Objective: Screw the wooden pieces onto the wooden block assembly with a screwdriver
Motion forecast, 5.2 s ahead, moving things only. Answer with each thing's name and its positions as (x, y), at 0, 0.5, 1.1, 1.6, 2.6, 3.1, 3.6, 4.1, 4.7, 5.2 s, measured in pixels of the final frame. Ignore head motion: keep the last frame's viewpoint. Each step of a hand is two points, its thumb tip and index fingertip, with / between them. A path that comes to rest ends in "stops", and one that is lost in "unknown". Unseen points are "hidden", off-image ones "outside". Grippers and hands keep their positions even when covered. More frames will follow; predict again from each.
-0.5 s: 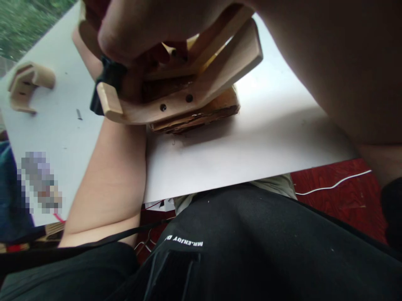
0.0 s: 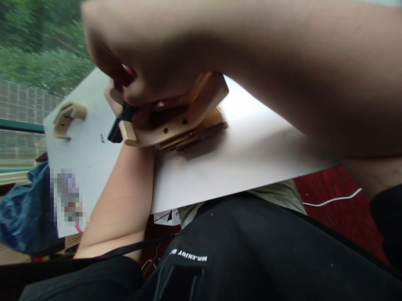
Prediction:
black-handled screwdriver: hidden (125, 110) outside hidden (167, 23) (164, 25) (175, 35) (175, 39) (167, 46) (174, 39)

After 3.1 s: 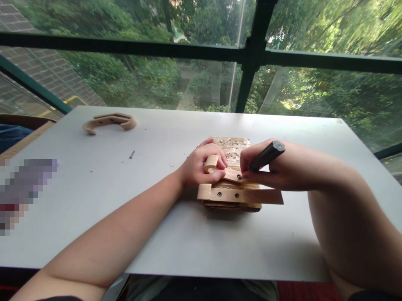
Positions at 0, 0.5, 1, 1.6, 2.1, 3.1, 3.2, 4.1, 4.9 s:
black-handled screwdriver: (261, 161) (260, 162) (258, 162) (254, 163) (257, 162) (238, 149) (237, 149) (232, 155) (221, 158)
right hand: (246, 178)/(251, 179) (244, 178)/(246, 182) (244, 177)/(250, 181) (241, 180)/(242, 182) (243, 181)/(240, 183) (229, 170)/(240, 176) (229, 170)/(239, 175) (226, 176)/(227, 176) (223, 173)/(219, 172)

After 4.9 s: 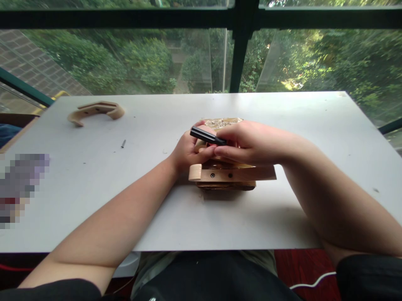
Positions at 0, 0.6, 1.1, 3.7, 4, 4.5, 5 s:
black-handled screwdriver: (211, 138) (211, 141) (211, 140) (210, 135) (212, 136) (210, 135) (202, 142)
left hand: (218, 151)/(214, 147) (219, 152)/(214, 148) (219, 151)/(214, 146) (219, 145)/(207, 143) (214, 143)/(207, 143) (214, 143)/(207, 142) (206, 147)/(198, 140)
right hand: (212, 152)/(211, 154) (211, 155)/(213, 156) (213, 157)/(216, 157) (217, 154)/(221, 153) (218, 155)/(222, 154) (218, 153)/(219, 153) (217, 155)/(211, 155)

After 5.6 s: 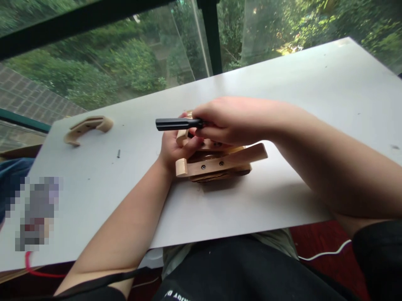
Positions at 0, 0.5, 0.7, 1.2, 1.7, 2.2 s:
black-handled screwdriver: (185, 124) (183, 87) (179, 98) (185, 96) (194, 135) (193, 140)
left hand: (204, 138)/(194, 131) (205, 138)/(200, 143) (205, 138)/(200, 143) (206, 138)/(201, 142) (203, 142)/(199, 139) (203, 126)/(192, 135)
right hand: (199, 135)/(199, 137) (188, 109)/(208, 114) (183, 117)/(212, 118) (195, 113)/(208, 115) (202, 142)/(203, 141) (203, 146)/(204, 136)

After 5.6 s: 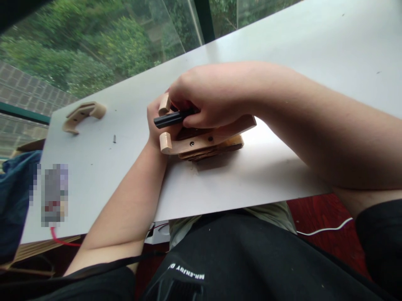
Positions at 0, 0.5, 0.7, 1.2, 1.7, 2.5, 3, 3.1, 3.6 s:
black-handled screwdriver: (177, 117) (172, 116) (171, 115) (157, 87) (168, 31) (196, 59) (196, 54) stops
right hand: (191, 121)/(188, 121) (187, 125)/(190, 108) (187, 119)/(193, 116) (180, 97)/(191, 99) (191, 80)/(176, 59) (193, 74)/(193, 73) (195, 75)/(190, 68) (194, 75)/(190, 67) (193, 79)/(192, 69)

